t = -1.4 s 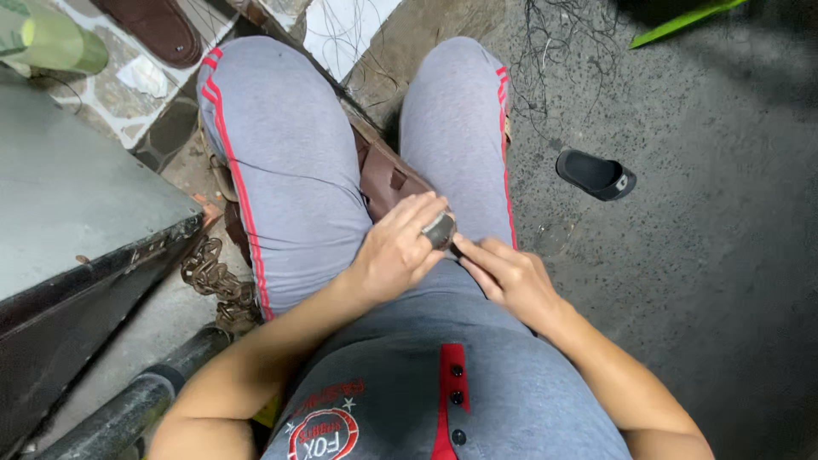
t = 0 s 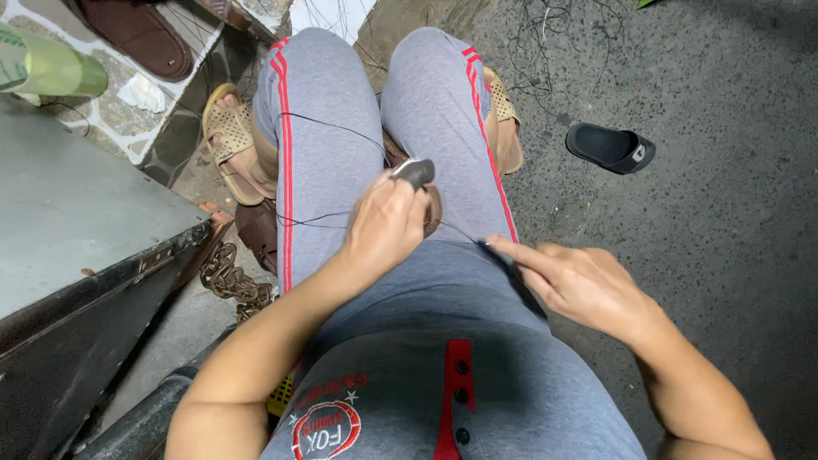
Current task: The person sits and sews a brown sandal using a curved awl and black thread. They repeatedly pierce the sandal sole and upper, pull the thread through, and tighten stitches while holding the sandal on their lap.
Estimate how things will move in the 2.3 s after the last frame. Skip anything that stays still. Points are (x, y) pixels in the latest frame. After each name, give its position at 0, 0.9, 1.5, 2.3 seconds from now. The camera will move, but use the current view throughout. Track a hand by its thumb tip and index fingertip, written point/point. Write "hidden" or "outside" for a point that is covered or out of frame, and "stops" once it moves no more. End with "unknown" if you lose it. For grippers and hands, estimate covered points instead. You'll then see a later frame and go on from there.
wooden-handled awl: hidden (491, 244) (467, 265) (724, 187)
left hand: (420, 200)/(421, 198) (429, 224)/(429, 223) (435, 243)/(429, 252) (400, 226)/(410, 212)
right hand: (527, 265)/(490, 235) (458, 249)/(458, 243) (435, 269)/(439, 268) (751, 137)/(748, 130)

